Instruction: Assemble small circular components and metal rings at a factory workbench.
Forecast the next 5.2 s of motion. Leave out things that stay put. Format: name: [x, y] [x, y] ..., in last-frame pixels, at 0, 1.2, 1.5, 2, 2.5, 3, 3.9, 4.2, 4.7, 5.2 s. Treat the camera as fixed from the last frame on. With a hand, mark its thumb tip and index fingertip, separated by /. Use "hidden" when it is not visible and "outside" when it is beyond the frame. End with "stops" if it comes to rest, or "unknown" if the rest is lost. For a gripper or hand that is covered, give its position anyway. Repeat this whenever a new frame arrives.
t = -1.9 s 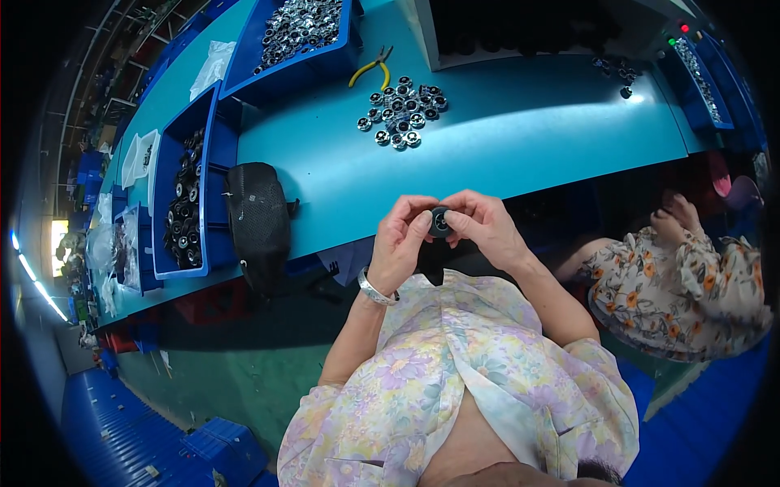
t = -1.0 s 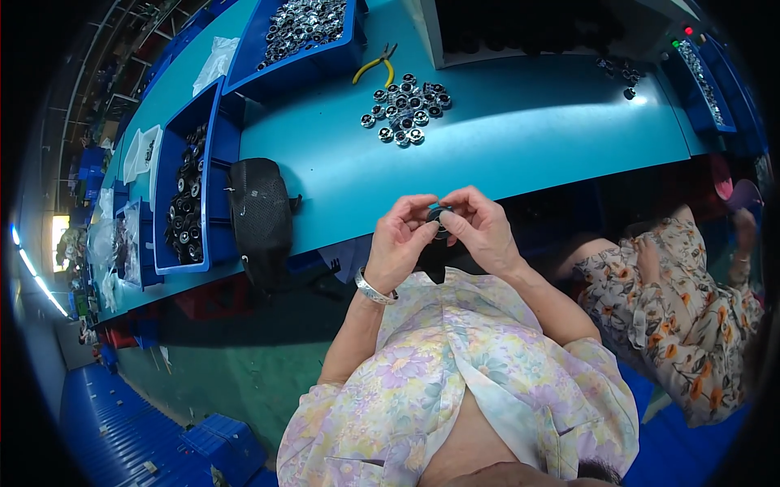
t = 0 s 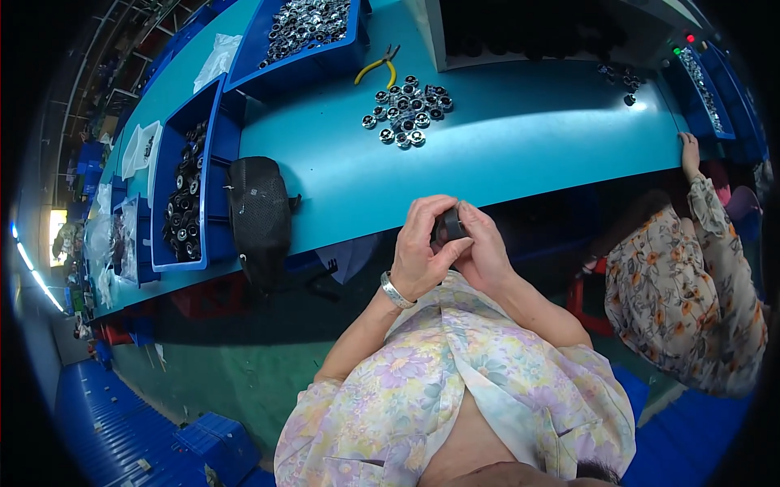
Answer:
black rubber wheel with chrome hub: [450, 224] [449, 214] [452, 212] [466, 217] [437, 211] hidden hidden hidden hidden hidden
left hand: [466, 242]/[455, 207] [455, 233]/[443, 200] [442, 223]/[442, 198] [476, 248]/[458, 197] [447, 227]/[430, 199] [205, 162]/[168, 152] [416, 166]/[413, 153] [402, 163]/[400, 155] [405, 159]/[405, 156] [431, 160]/[434, 151]
right hand: [466, 202]/[449, 214] [475, 202]/[450, 205] [446, 229]/[455, 199] [489, 206]/[449, 217] [473, 199]/[430, 206] [452, 231]/[430, 238] [508, 30]/[502, 23] outside outside [490, 130]/[475, 113]

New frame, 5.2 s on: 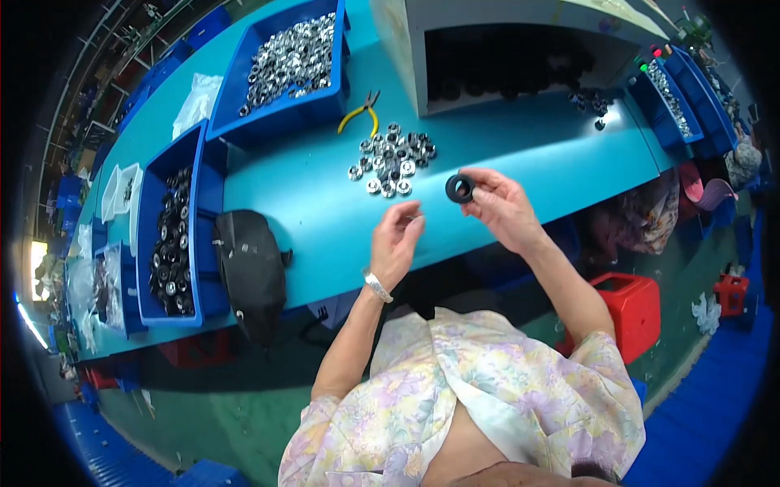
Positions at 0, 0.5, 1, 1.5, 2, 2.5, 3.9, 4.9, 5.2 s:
black rubber tire ring: [459, 189] [442, 261] [435, 268] [433, 277] [386, 270] [391, 257] [419, 266] [412, 261] [422, 267]
chrome wheel hub: hidden hidden hidden hidden hidden [410, 236] [421, 272] [412, 261] [422, 267]
left hand: [420, 219]/[422, 208] [430, 257]/[441, 254] [427, 272]/[434, 248] [419, 281]/[430, 259] [376, 273]/[378, 255] [381, 261]/[385, 242] [417, 277]/[410, 256] [409, 261]/[408, 247] [416, 267]/[408, 243]
right hand: [478, 190]/[463, 172] [457, 266]/[452, 247] [440, 283]/[449, 261] [431, 294]/[435, 265] [406, 203]/[408, 184] [415, 246]/[412, 229] [426, 271]/[430, 258] [420, 279]/[418, 251] [421, 287]/[420, 253]

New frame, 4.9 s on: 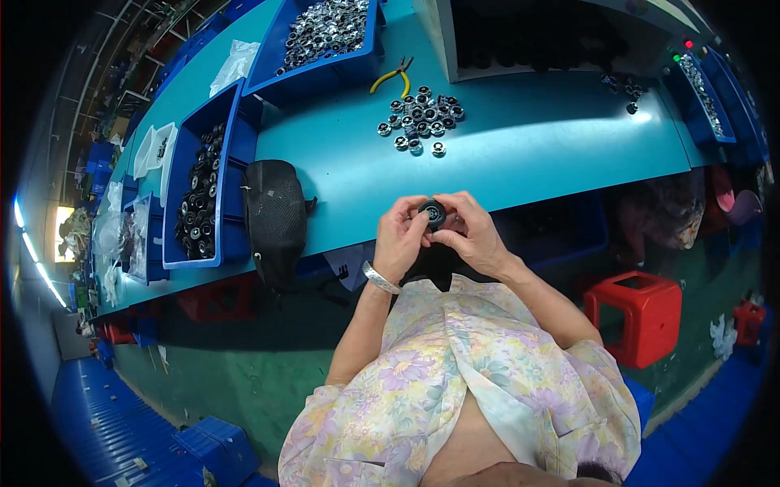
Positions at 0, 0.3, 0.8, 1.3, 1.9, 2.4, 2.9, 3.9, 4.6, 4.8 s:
black rubber tire ring: [431, 214] [440, 219] [441, 228] [438, 238] [439, 229] [449, 228] [451, 237] stops
chrome wheel hub: [431, 214] [440, 219] [441, 228] [438, 238] [439, 229] [449, 228] [453, 237] stops
left hand: [428, 214]/[429, 201] [434, 218]/[428, 196] [428, 221]/[433, 206] [437, 238]/[436, 226] [432, 239]/[430, 211] [455, 242]/[444, 214] [459, 254]/[446, 222] stops
right hand: [438, 232]/[437, 203] [438, 239]/[438, 204] [440, 249]/[434, 217] [439, 260]/[435, 234] [443, 246]/[438, 225] [470, 219]/[439, 227] [458, 224]/[453, 237] [462, 223]/[455, 235] [462, 224]/[452, 237] [461, 224]/[443, 231]

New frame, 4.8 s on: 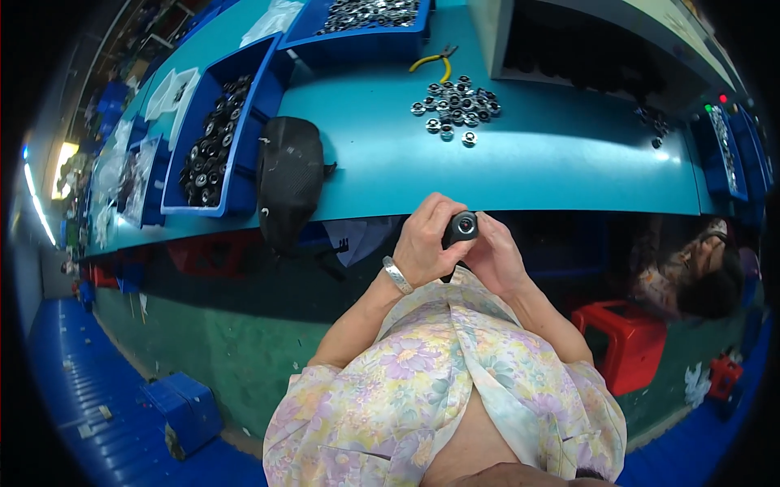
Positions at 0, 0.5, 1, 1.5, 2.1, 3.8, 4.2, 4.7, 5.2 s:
black rubber tire ring: [463, 226] [455, 216] [347, 165] hidden hidden hidden hidden hidden hidden
chrome wheel hub: [466, 225] [458, 214] [347, 165] hidden hidden hidden hidden hidden hidden
left hand: [469, 239]/[463, 211] [456, 231]/[450, 202] [357, 178]/[336, 152] [387, 154]/[386, 126] [473, 181]/[481, 165] [468, 183]/[474, 166] [466, 181]/[472, 168] stops
right hand: [482, 214]/[462, 218] [464, 224]/[461, 226] [493, 234]/[486, 236] [473, 249]/[471, 252] [565, 67]/[563, 64] outside [553, 4]/outside [570, 9]/outside [572, 8]/outside

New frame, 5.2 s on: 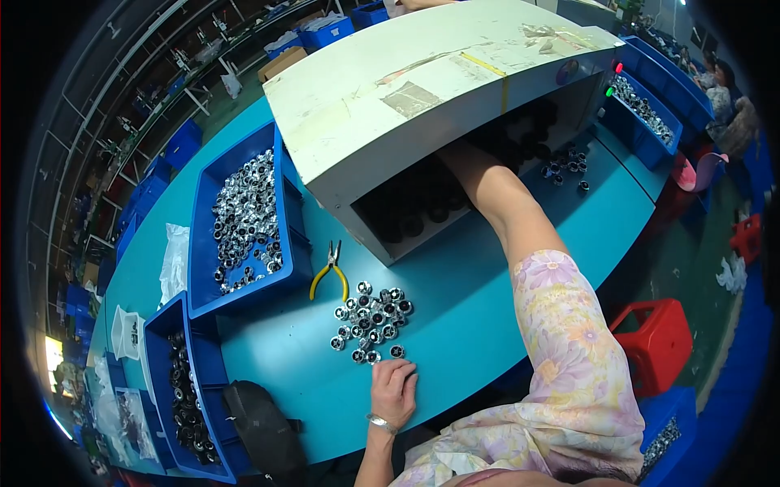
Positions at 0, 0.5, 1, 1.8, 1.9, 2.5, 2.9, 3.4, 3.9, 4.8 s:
black rubber tire ring: hidden [444, 187] [450, 388] [427, 434] [426, 435] [385, 424] [382, 417] [399, 416] [406, 427] [401, 410]
chrome wheel hub: [397, 352] [397, 352] [397, 352] [397, 352] [397, 352] [397, 346] [397, 392] [406, 423] [409, 435] hidden
left hand: [415, 376]/[414, 369] [416, 370]/[414, 363] [445, 402]/[434, 375] [432, 449]/[426, 439] [432, 450]/[426, 441] [385, 431]/[386, 427] [373, 425]/[381, 418] [401, 425]/[396, 407] [414, 438]/[403, 419] [399, 415]/[392, 403]
right hand: [430, 106]/[428, 86] [450, 177]/[445, 170] [457, 399]/[457, 376] [440, 441]/[442, 442] [440, 442]/[442, 442] [405, 354]/[397, 342] [407, 396]/[398, 383] [415, 422]/[405, 416] [418, 436]/[412, 414] [408, 409]/[404, 401]

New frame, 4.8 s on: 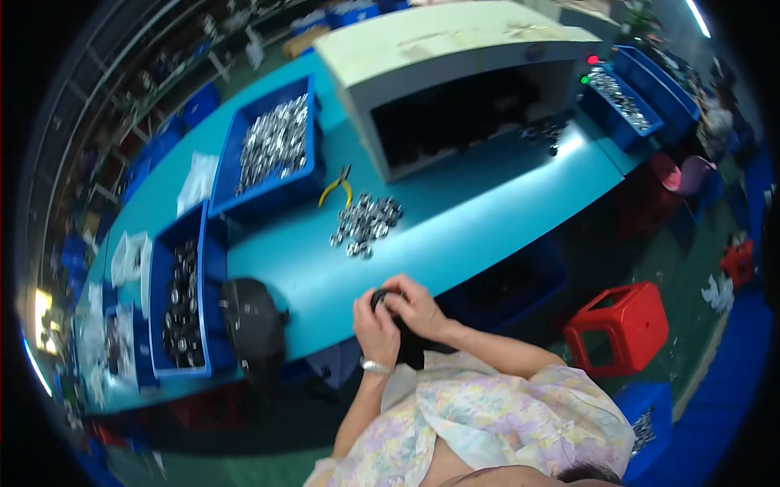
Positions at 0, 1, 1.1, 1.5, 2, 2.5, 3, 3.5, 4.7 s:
black rubber tire ring: [383, 300] [384, 296] [383, 296] [380, 296] [382, 306] [383, 310] [393, 321] [393, 324] [396, 305]
left hand: [380, 304]/[375, 292] [383, 298]/[380, 293] [383, 298]/[380, 292] [381, 297]/[378, 291] [379, 305]/[379, 300] [381, 310]/[380, 304] [388, 321]/[388, 315] [388, 323]/[389, 314] [386, 303]/[390, 295]
right hand: [390, 298]/[387, 291] [384, 296]/[378, 288] [384, 295]/[379, 288] [385, 293]/[381, 287] [387, 306]/[388, 302] [391, 311]/[390, 305] [398, 321]/[400, 317] [404, 322]/[396, 316] [404, 303]/[398, 296]

